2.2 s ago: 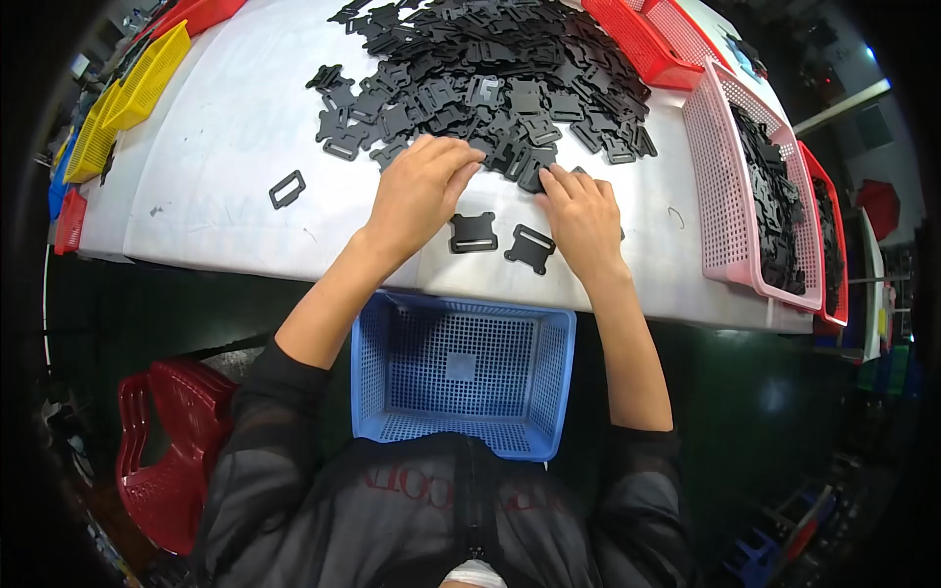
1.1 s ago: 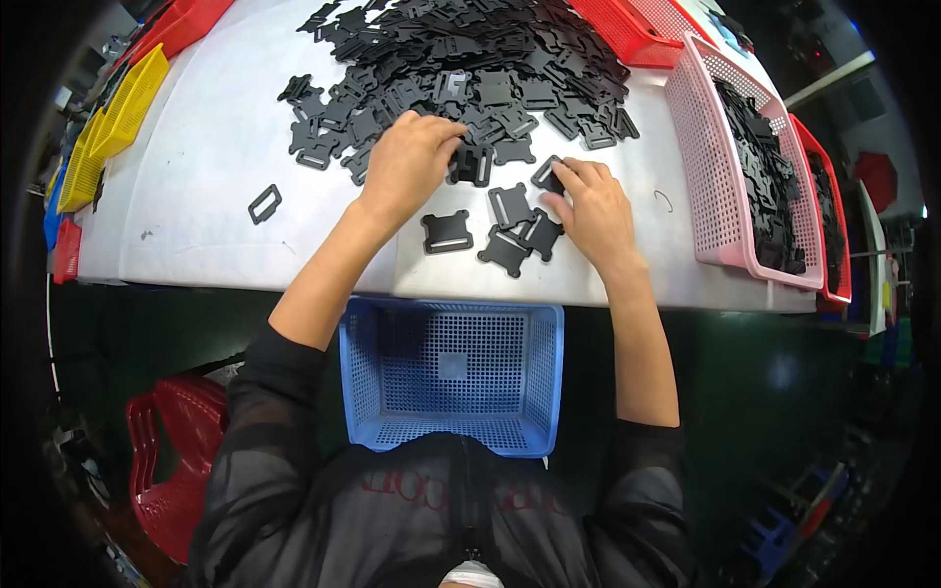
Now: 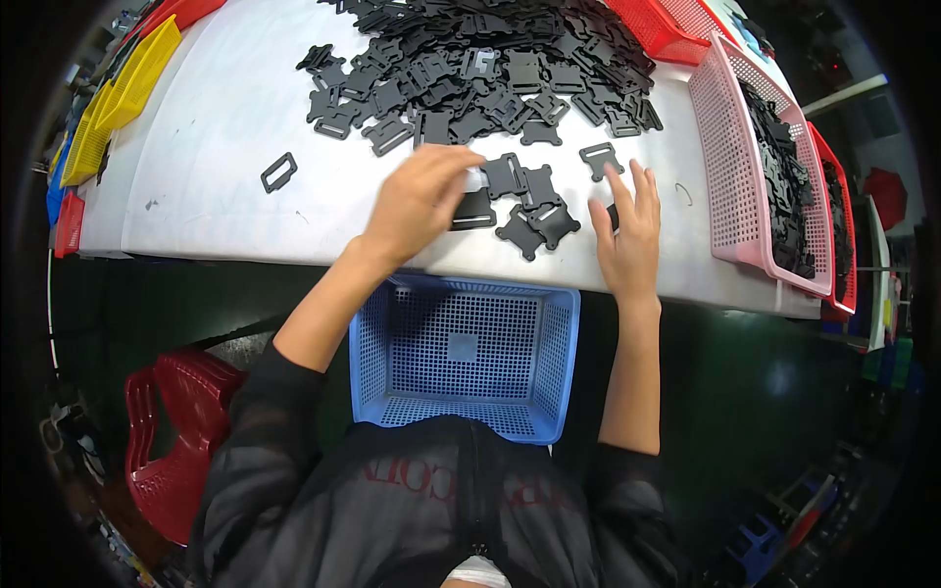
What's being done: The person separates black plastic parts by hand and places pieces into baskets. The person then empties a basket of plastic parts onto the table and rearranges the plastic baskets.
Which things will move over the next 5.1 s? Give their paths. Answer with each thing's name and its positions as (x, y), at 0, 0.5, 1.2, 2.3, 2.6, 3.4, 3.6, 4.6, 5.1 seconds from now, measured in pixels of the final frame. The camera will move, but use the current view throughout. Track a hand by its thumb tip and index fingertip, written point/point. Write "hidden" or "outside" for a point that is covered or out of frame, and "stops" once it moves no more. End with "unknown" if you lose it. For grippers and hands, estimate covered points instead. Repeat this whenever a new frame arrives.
black plastic buckle plate: hidden hidden (594, 181) (611, 202) stops
black plastic buckle plate: hidden hidden hidden (425, 197) (424, 221) hidden hidden (404, 213) (404, 213)
left hand: (461, 174)/(479, 159) (454, 283)/(477, 265) (463, 224)/(479, 188) (419, 205)/(418, 159) (416, 244)/(415, 204) (474, 189)/(471, 154) (469, 144)/(452, 117) (453, 113)/(456, 99) (474, 142)/(491, 121)
right hand: (587, 204)/(602, 171) (538, 294)/(529, 268) (580, 192)/(583, 177) (598, 217)/(613, 184) (470, 192)/(474, 144) (525, 142)/(526, 113) (502, 141)/(495, 112) (472, 290)/(444, 277) (562, 203)/(553, 177)

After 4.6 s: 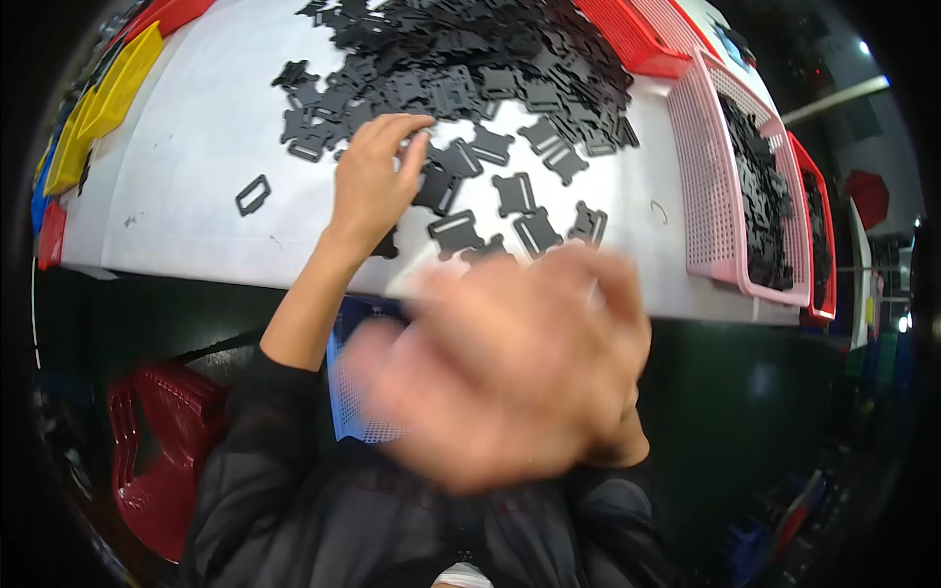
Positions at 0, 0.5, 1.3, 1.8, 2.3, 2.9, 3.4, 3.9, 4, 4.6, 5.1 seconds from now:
black plastic buckle plate: (382, 243) (382, 243) (382, 243) (382, 243) (382, 243) (382, 243) (382, 243) (382, 243) (382, 243) (404, 299) hidden
left hand: (424, 138)/(428, 123) (446, 169)/(462, 148) (253, 566)/outside (258, 505)/outside (224, 312)/(244, 309) (350, 354)/(359, 359) (348, 339)/(356, 341) (330, 361)/(331, 354) (291, 350)/(291, 347) (307, 167)/(305, 144) (476, 205)/(481, 152)
right hand: (438, 339)/(408, 338) (526, 255)/(516, 234) (659, 6)/(694, 9) (600, 175)/(614, 149) (605, 225)/(608, 214) (530, 200)/(545, 166) (474, 321)/(480, 288) (433, 242)/(430, 213) (451, 229)/(446, 199) (414, 317)/(396, 273) (498, 238)/(508, 191)

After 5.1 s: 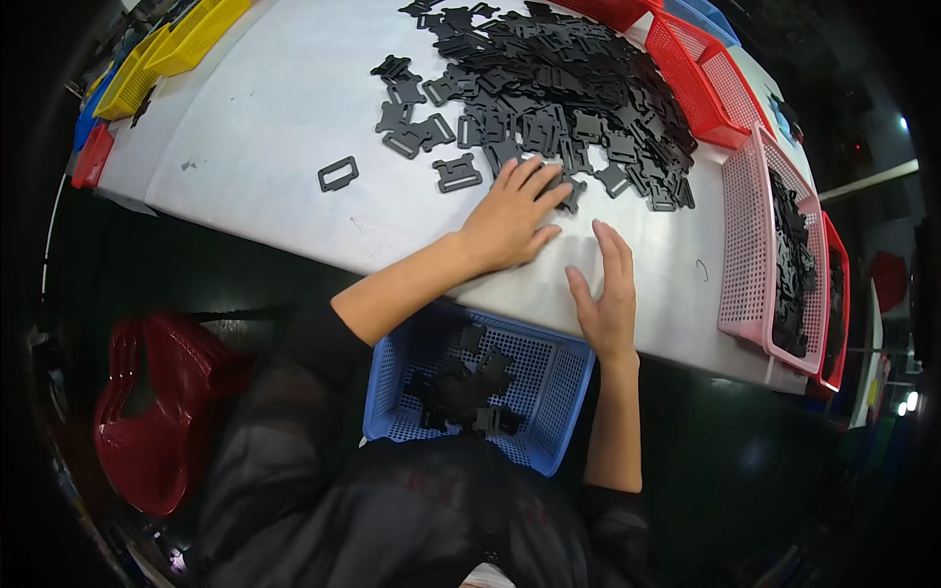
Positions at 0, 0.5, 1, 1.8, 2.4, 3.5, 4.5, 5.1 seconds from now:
black plastic buckle plate: hidden hidden hidden hidden (617, 261) (617, 261) (622, 281) (618, 280)
left hand: (554, 235)/(569, 188) (543, 265)/(549, 233) (517, 294)/(530, 263) (550, 214)/(558, 189) (575, 173)/(561, 149) (484, 170)/(489, 150) (429, 156)/(437, 144) (441, 182)/(443, 163)
right hand: (574, 269)/(592, 228) (569, 269)/(585, 233) (580, 265)/(598, 235) (580, 245)/(595, 225) (617, 212)/(625, 193) (613, 184)/(615, 177) (631, 268)/(637, 250) (631, 260)/(639, 236)

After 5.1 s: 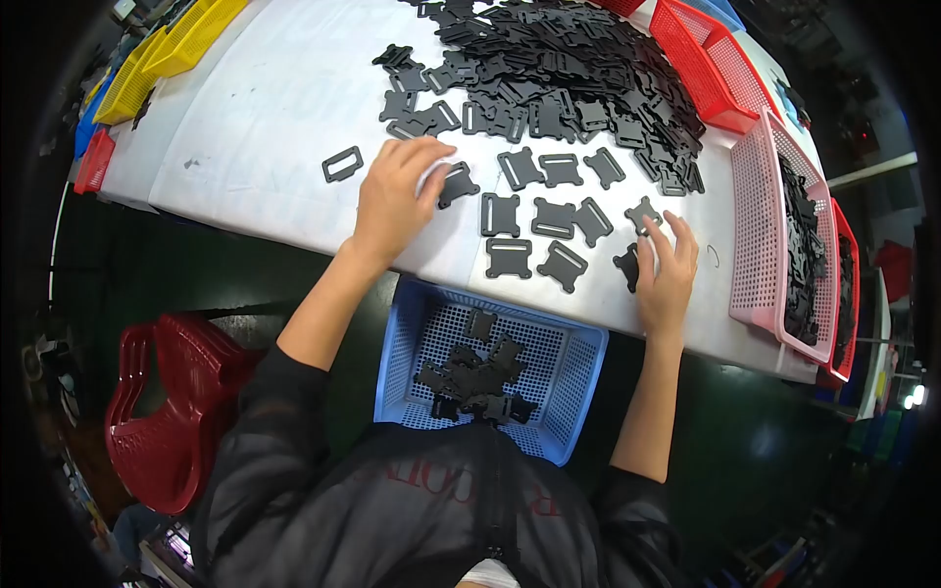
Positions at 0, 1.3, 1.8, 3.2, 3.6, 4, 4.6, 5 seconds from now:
black plastic buckle plate: hidden hidden hidden (469, 227) (471, 254) (464, 228) stops
black plastic buckle plate: hidden hidden hidden (524, 254) (574, 272) stops
black plastic buckle plate: hidden hidden hidden (522, 211) (522, 211) (549, 212) (561, 217) (537, 229)
black plastic buckle plate: hidden hidden hidden (510, 179) (510, 179) (510, 179) (514, 173) (483, 186)
left hand: (448, 169)/(449, 150) (535, 212)/(536, 159) (501, 280)/(513, 262) (475, 256)/(479, 205) (468, 278)/(476, 241) (431, 172)/(433, 164) (507, 191)/(507, 168) (469, 138)/(473, 133)
right hand: (642, 245)/(649, 221) (589, 205)/(615, 169) (548, 346)/(555, 313) (505, 309)/(523, 261) (561, 285)/(574, 255) (548, 229)/(560, 193) (565, 247)/(579, 220) (568, 206)/(572, 180)

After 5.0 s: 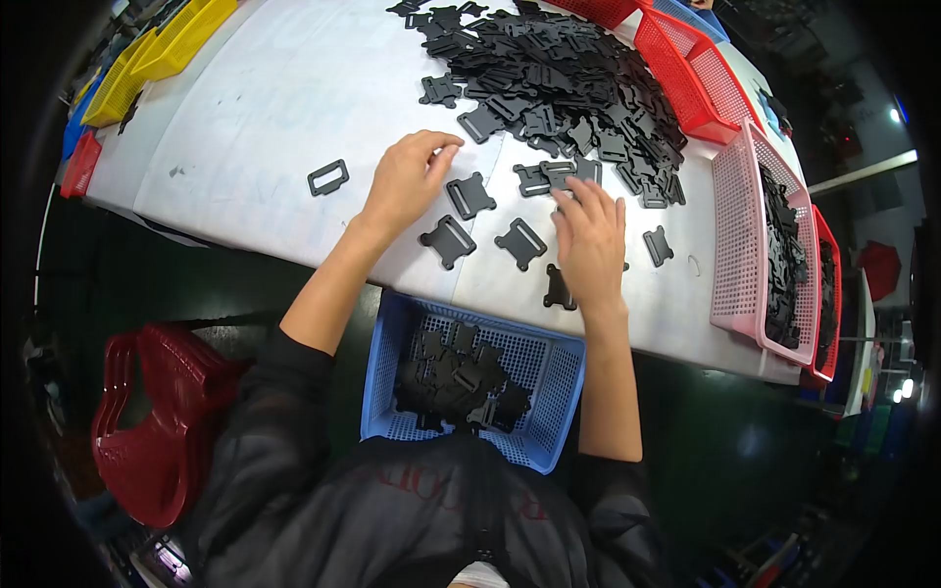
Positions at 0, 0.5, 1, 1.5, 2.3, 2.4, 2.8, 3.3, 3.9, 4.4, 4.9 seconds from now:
black plastic buckle plate: (447, 241) (447, 241) (447, 241) (447, 241) (447, 241) (447, 241) (447, 241) (447, 241) (447, 241) (468, 256) hidden
black plastic buckle plate: (532, 179) (527, 172) (497, 162) (497, 162) (480, 172) stops
black plastic buckle plate: hidden (569, 223) (569, 223) (564, 219) (576, 221) (576, 221) (589, 221) (562, 238) (562, 238) (562, 238) hidden
black plastic buckle plate: hidden (604, 256) (604, 256) (604, 256) (604, 256) (604, 256) (611, 262) (618, 268) (605, 284) (582, 312) (550, 316)
left hand: (455, 154)/(459, 148) (516, 166)/(506, 165) (446, 127)/(451, 127) (449, 132)/(454, 131) (471, 145)/(467, 156) (471, 142)/(469, 153) (466, 141)/(468, 152) (463, 139)/(467, 150) (445, 112)/(465, 117) (457, 282)/(464, 264) (493, 315)/(510, 282)
right hand: (551, 221)/(556, 195) (584, 171)/(581, 168) (580, 184)/(581, 173) (568, 242)/(566, 210) (590, 190)/(611, 173) (592, 187)/(610, 171) (574, 231)/(591, 216) (613, 274)/(628, 257) (603, 222)/(619, 216) (589, 314)/(605, 291) (547, 321)/(562, 292)

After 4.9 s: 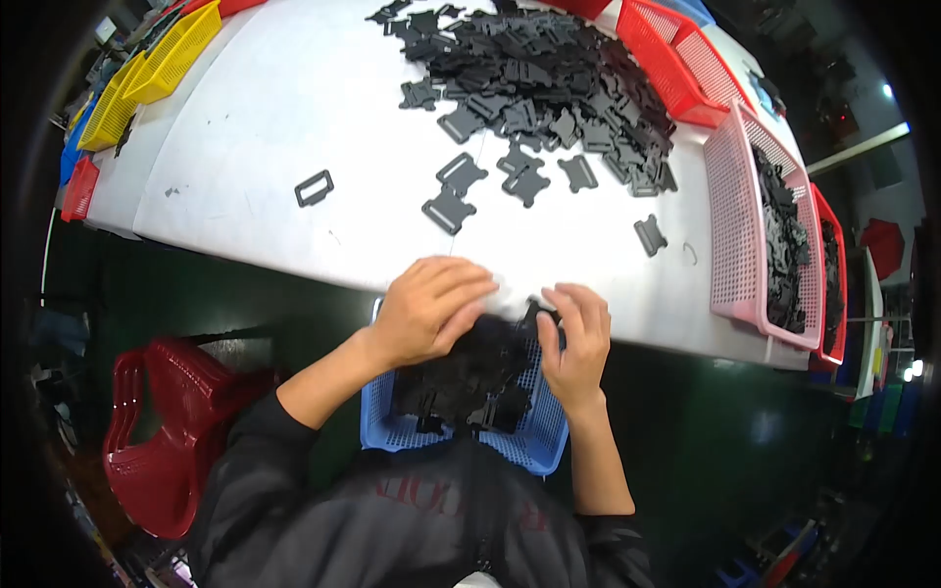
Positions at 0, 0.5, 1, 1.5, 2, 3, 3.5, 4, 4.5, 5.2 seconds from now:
black plastic buckle plate: (650, 235) (650, 235) (650, 235) (709, 108) hidden hidden hidden hidden hidden hidden
black plastic buckle plate: hidden hidden hidden hidden hidden (621, 272) (579, 260) (589, 267) (589, 266) hidden
left hand: (478, 315)/(494, 280) (485, 195)/(489, 156) (491, 287)/(507, 268) (505, 195)/(517, 176) (519, 207)/(530, 179) (533, 254)/(543, 211) (470, 232)/(471, 193) (474, 208)/(473, 192) (398, 221)/(439, 212) (491, 246)/(549, 201)
right hand: (535, 318)/(549, 287) (524, 205)/(535, 165) (583, 284)/(589, 264) (712, 99)/(716, 100) (620, 146)/(629, 135) (629, 271)/(637, 259) (585, 278)/(587, 255) (590, 263)/(596, 241) (559, 205)/(567, 196) (549, 232)/(561, 200)

